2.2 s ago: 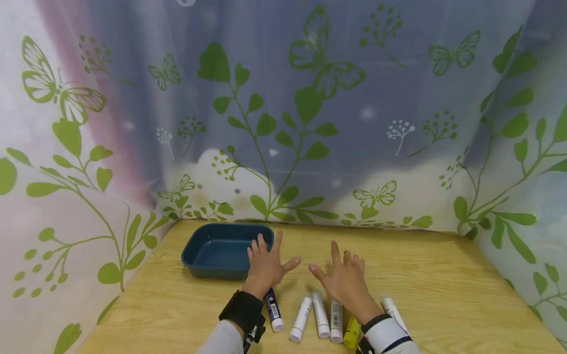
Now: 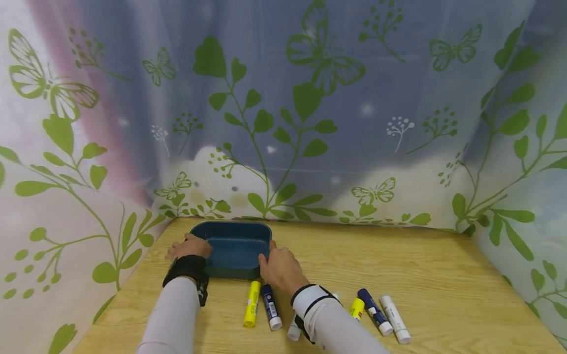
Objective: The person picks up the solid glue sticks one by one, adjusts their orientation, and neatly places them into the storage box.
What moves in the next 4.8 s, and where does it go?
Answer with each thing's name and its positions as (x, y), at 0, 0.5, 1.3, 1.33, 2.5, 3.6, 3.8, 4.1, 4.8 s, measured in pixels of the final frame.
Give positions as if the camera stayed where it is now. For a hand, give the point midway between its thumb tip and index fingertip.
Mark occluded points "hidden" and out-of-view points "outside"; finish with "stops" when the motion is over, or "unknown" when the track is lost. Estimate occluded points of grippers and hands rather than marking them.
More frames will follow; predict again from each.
teal plastic storage box: (229, 249) (229, 249) (240, 248) (240, 248) (277, 248) (310, 252) (313, 253) stops
left hand: (202, 236) (200, 239) (211, 243) (212, 244) (241, 248) (266, 243) (269, 244) stops
right hand: (268, 244) (268, 244) (279, 245) (279, 245) (317, 244) (350, 248) (354, 250) (356, 251) (358, 254)

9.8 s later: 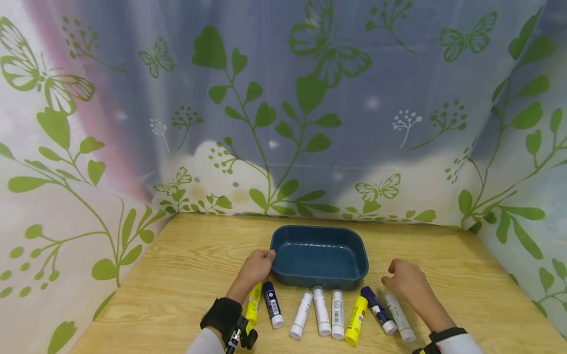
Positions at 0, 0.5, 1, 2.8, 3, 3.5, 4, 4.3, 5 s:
white glue stick: (400, 318) (400, 318) (400, 319) (399, 318) (399, 319) (398, 310) (397, 291) (396, 283) (390, 262)
right hand: (382, 271) (383, 290) (385, 293) (386, 297) (387, 298) (385, 290) (383, 275) (383, 270) (378, 250)

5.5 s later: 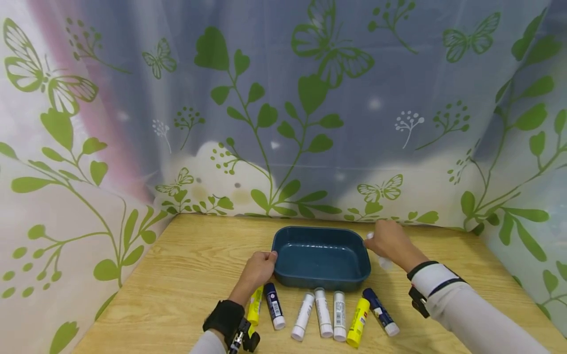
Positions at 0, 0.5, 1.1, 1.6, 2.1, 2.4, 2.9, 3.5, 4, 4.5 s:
white glue stick: (379, 252) (363, 247) (352, 250) (348, 260) (348, 264) (348, 266) (349, 270) hidden hidden hidden
right hand: (367, 241) (354, 236) (345, 234) (342, 245) stops

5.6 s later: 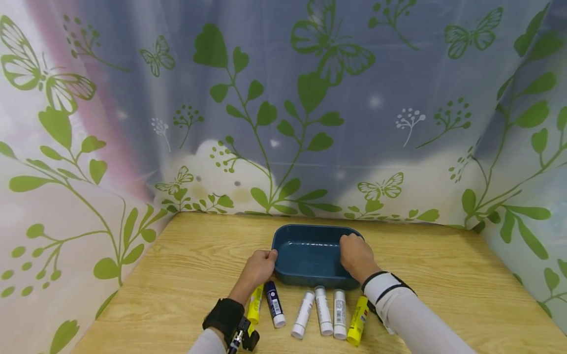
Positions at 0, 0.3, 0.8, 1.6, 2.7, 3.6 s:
right hand: (342, 246) (342, 246) (342, 246) (340, 242) (345, 226) (367, 249)

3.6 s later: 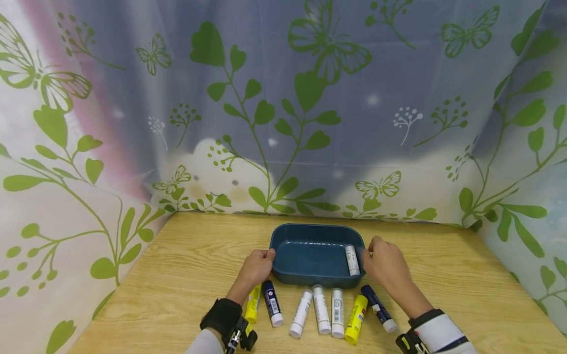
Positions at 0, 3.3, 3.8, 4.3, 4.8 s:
right hand: (364, 247) (368, 295) stops

